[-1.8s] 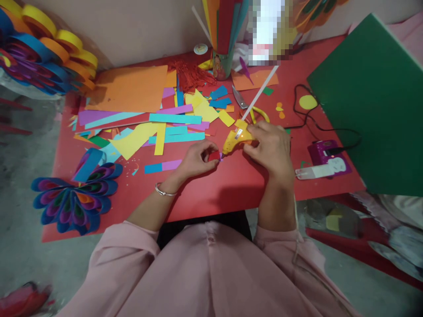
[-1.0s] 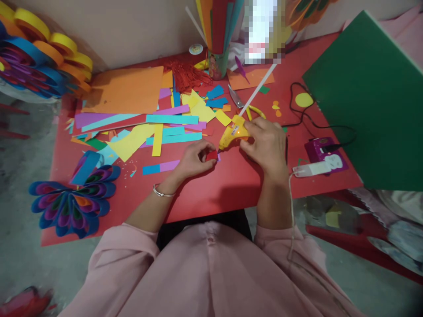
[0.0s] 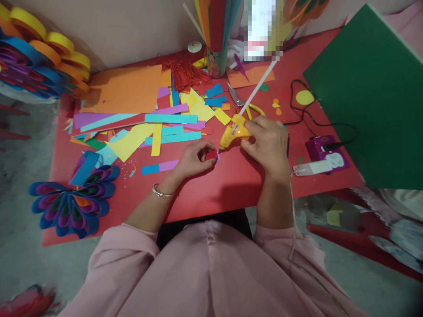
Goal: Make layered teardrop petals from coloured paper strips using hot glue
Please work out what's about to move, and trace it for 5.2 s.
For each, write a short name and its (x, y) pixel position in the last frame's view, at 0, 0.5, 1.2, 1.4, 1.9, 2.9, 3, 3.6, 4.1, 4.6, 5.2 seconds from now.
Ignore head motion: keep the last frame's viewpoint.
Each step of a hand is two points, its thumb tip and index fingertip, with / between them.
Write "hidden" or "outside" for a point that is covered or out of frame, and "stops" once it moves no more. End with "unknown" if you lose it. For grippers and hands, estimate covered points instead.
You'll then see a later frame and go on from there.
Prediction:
yellow hot glue gun: (235, 129) (235, 130) (236, 129) (241, 127) (242, 127) (252, 115) stops
right hand: (244, 136)/(238, 122) (245, 137)/(239, 125) (244, 136)/(241, 123) (248, 135)/(247, 123) (247, 135)/(249, 126) (246, 126)/(245, 120) (232, 138)/(232, 133) (228, 142)/(228, 142) (226, 143)/(226, 145) (227, 144)/(226, 145) (229, 145)/(225, 146)

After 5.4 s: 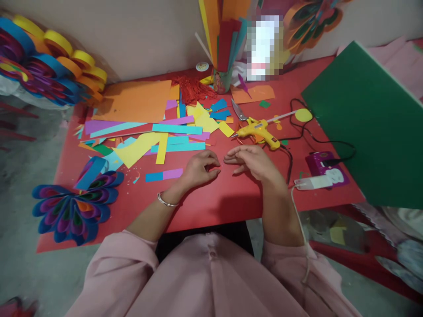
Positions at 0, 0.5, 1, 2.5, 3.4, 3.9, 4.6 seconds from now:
right hand: (233, 154)/(229, 155) (230, 181)/(222, 172) (227, 180)/(220, 170) (227, 182)/(220, 172) (227, 184)/(219, 173) (227, 175)/(226, 180) (265, 138)/(265, 129)

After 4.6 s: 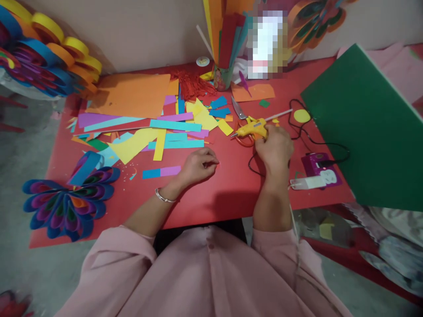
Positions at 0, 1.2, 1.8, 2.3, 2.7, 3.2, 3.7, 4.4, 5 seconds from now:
yellow hot glue gun: (254, 129) (242, 141) (240, 142) stops
right hand: (263, 137)/(263, 128) (240, 150)/(250, 137) (240, 149)/(246, 138) (239, 149)/(245, 138) stops

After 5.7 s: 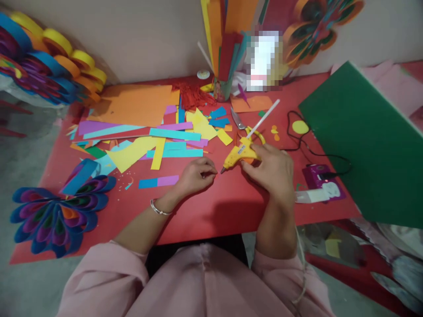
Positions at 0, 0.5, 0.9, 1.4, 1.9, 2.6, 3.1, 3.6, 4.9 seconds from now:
yellow hot glue gun: (241, 152) (250, 138) (249, 138) (255, 140) stops
right hand: (245, 160)/(250, 147) (252, 145)/(258, 142) (255, 143)/(254, 138) (223, 169)/(214, 162) (234, 172)/(227, 167) (219, 190)/(214, 179) (215, 191)/(214, 178) (213, 190)/(214, 177) (213, 188)/(218, 174)

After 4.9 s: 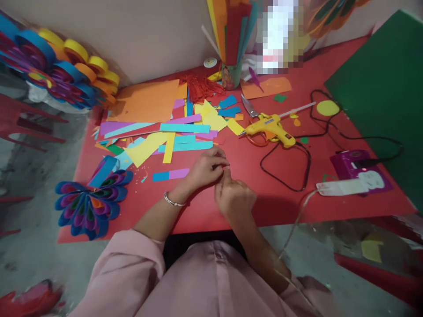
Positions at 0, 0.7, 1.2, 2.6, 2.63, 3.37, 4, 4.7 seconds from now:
layered blue, purple and red paper strip: (183, 173) (178, 174) (192, 172) (181, 174) stops
short yellow paper piece: (235, 127) (235, 127) (239, 126) (236, 106) stops
left hand: (219, 165)/(230, 167) (219, 159)/(226, 163) (232, 125)/(234, 127) (220, 167)/(229, 166) stops

